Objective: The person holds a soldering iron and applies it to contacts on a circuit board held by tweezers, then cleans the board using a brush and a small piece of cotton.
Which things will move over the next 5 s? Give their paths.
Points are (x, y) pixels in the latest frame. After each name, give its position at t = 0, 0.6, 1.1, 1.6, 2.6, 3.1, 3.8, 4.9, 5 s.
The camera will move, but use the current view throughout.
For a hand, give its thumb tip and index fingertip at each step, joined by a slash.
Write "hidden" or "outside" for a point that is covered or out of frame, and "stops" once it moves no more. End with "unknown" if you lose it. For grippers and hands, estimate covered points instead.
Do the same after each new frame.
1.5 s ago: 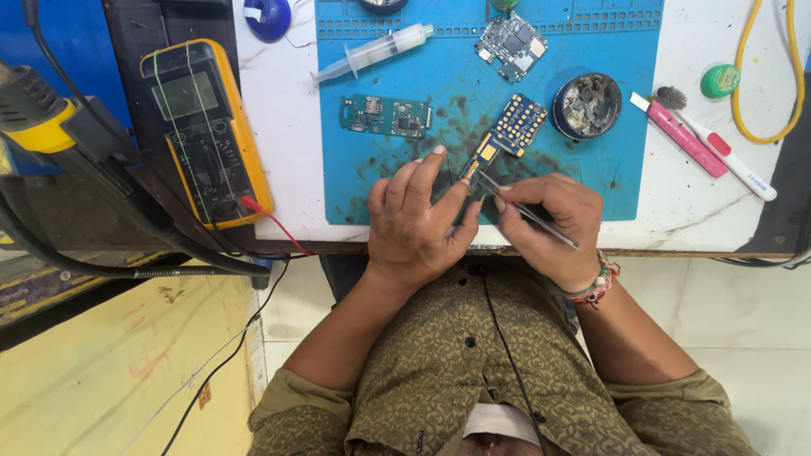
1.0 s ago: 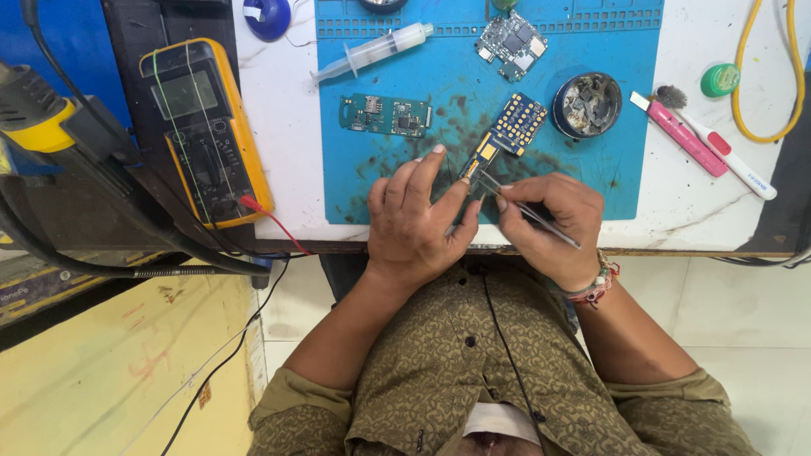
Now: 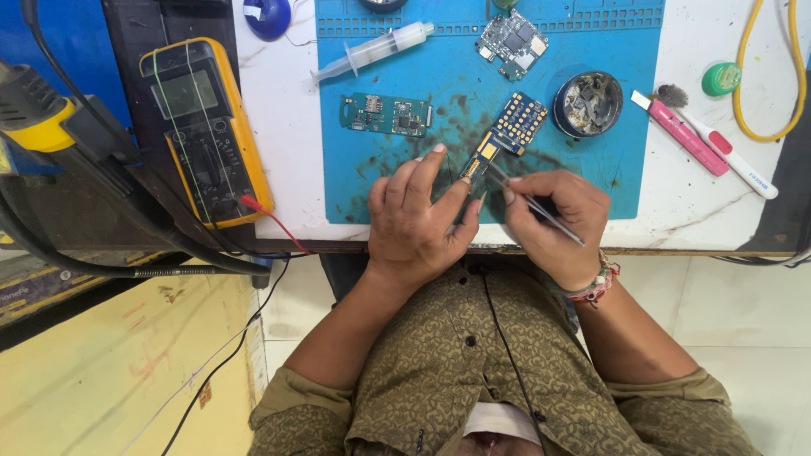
metal tweezers: (535, 205) (533, 202) (534, 203) (549, 230) (738, 92) stops
red and white toothbrush: (721, 143) (721, 143) (721, 143) (721, 143) (721, 143) (693, 147) (575, 211) (517, 186) (519, 190)
pink utility knife: (684, 134) (684, 134) (684, 134) (684, 134) (684, 134) (655, 142) (664, 155) stops
left hand: (474, 203)/(462, 181) (474, 203)/(462, 181) (474, 204)/(462, 182) (464, 218)/(475, 211) (477, 183)/(461, 142) (461, 197)/(445, 164) (478, 204)/(462, 172) stops
right hand: (511, 190)/(517, 185) (512, 188)/(518, 182) (513, 190)/(519, 184) (515, 220)/(518, 219) (667, 129)/(741, 84) (693, 154)/(700, 149) (563, 206)/(560, 185) (519, 201)/(505, 176) (523, 208)/(509, 183)

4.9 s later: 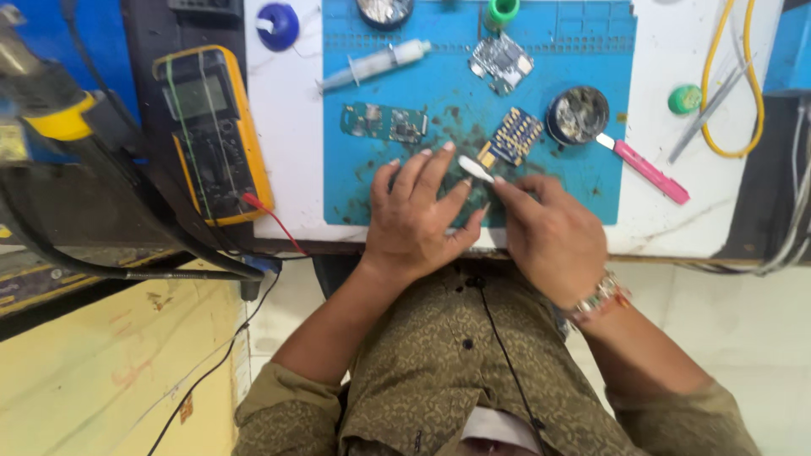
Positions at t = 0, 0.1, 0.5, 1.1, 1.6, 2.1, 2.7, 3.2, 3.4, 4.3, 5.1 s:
blue keypad circuit board: (503, 146) (502, 146) (509, 150) (466, 139) (488, 141) (486, 160) (472, 169) stops
red and white toothbrush: (513, 193) (515, 197) (514, 196) (525, 157) (581, 195) (591, 191) (594, 183) (561, 186) (568, 181) (580, 173) (567, 182)
left hand: (477, 212)/(461, 185) (477, 212)/(461, 185) (479, 212)/(463, 187) (485, 231)/(482, 201) (490, 174)/(488, 139) (493, 174)/(476, 132) (475, 196)/(473, 169) (475, 193)/(476, 166) (476, 192)/(475, 167) (474, 191)/(474, 166) (479, 194)/(466, 148)
right hand: (514, 210)/(501, 185) (518, 216)/(504, 192) (516, 209)/(499, 185) (514, 160)/(511, 136) (572, 194)/(571, 176) (572, 179)/(568, 165) (534, 157)/(535, 144) (506, 164)/(503, 154) stops

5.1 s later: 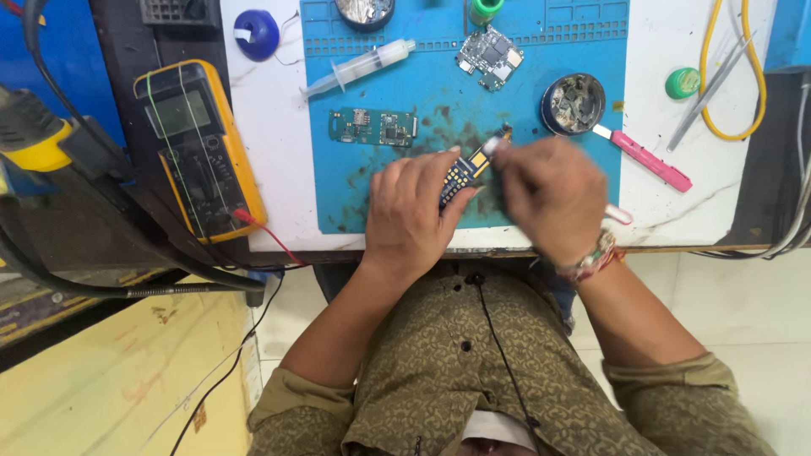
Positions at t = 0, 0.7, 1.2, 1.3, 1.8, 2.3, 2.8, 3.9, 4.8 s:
blue keypad circuit board: (469, 168) (469, 166) (466, 166) (469, 171) (467, 171) (465, 170) (474, 165) (476, 146) (476, 146)
metal tweezers: (710, 94) (710, 94) (710, 94) (710, 94) (710, 94) (710, 94) (710, 94) (710, 94) (731, 77)
red and white toothbrush: (559, 182) (565, 179) (569, 175) (558, 191) (557, 189) (565, 188) (696, 93) stops
clear plastic syringe: (360, 67) (360, 67) (360, 67) (360, 67) (360, 67) (360, 67) (360, 67) (370, 67) (421, 156)
pink utility knife: (646, 160) (646, 160) (646, 160) (646, 160) (646, 160) (646, 160) (646, 160) (615, 151) (642, 157)
left hand: (472, 195)/(454, 150) (474, 193)/(452, 146) (474, 192)/(450, 145) (475, 195)/(453, 147) (475, 196)/(453, 148) (473, 198)/(447, 150) (462, 186)/(447, 149) (383, 86)/(373, 55) (436, 164)/(419, 141)
right hand: (503, 161)/(498, 149) (504, 169)/(499, 159) (499, 164)/(496, 157) (506, 160)/(500, 153) (498, 165)/(492, 155) (522, 168)/(521, 160) (486, 193)/(499, 167) (609, 155)/(619, 143) (798, 49)/(791, 35)

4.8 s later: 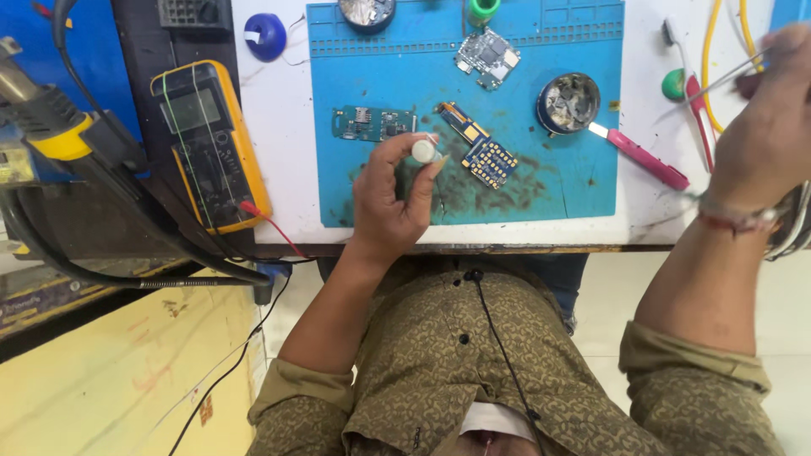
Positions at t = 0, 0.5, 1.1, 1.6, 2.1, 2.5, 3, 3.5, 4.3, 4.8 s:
metal tweezers: (720, 82) (563, 179) (518, 189) (515, 189) (516, 189) (516, 190) (553, 182) (519, 185) stops
clear plastic syringe: (419, 155) (426, 155) (431, 159) (432, 160) (435, 161) (435, 161) (407, 119) (343, 93) stops
left hand: (434, 164)/(418, 140) (439, 165)/(421, 142) (443, 169)/(426, 146) (446, 170)/(426, 147) (446, 170)/(428, 147) (445, 169)/(428, 146) (406, 131)/(405, 101) (458, 188)/(448, 163) (466, 197)/(462, 168) (466, 197)/(463, 168)
right hand: (782, 54)/(776, 42) (512, 183)/(502, 143) (477, 185)/(484, 161) (474, 185)/(482, 162) (475, 185)/(482, 162) (476, 183)/(484, 163) (520, 178)/(525, 160) (505, 183)/(507, 171) (495, 185)/(499, 173) (498, 183)/(501, 169)

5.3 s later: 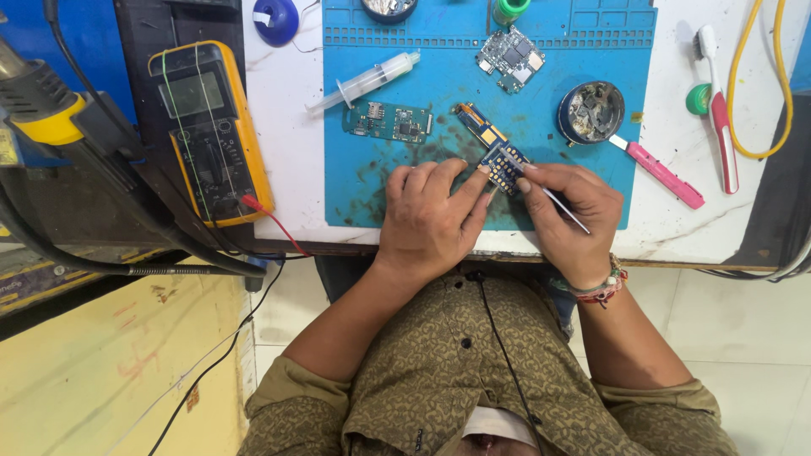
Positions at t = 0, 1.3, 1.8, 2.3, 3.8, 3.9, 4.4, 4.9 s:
blue keypad circuit board: (497, 151) (497, 159) (497, 159) (497, 159) (486, 187) stops
metal tweezers: (546, 193) (561, 122) stops
soldering iron: hidden hidden hidden hidden (571, 235) (559, 244) (552, 249) (551, 248)
left hand: (485, 200)/(484, 170) (194, 108)/(170, 73) unknown
right hand: (524, 180)/(528, 168) (516, 226)/(522, 209) (502, 233)/(507, 229) (503, 232)/(508, 228) (565, 226)/(575, 209) (548, 232)/(557, 217) (529, 230)/(541, 226) (527, 227)/(542, 223)

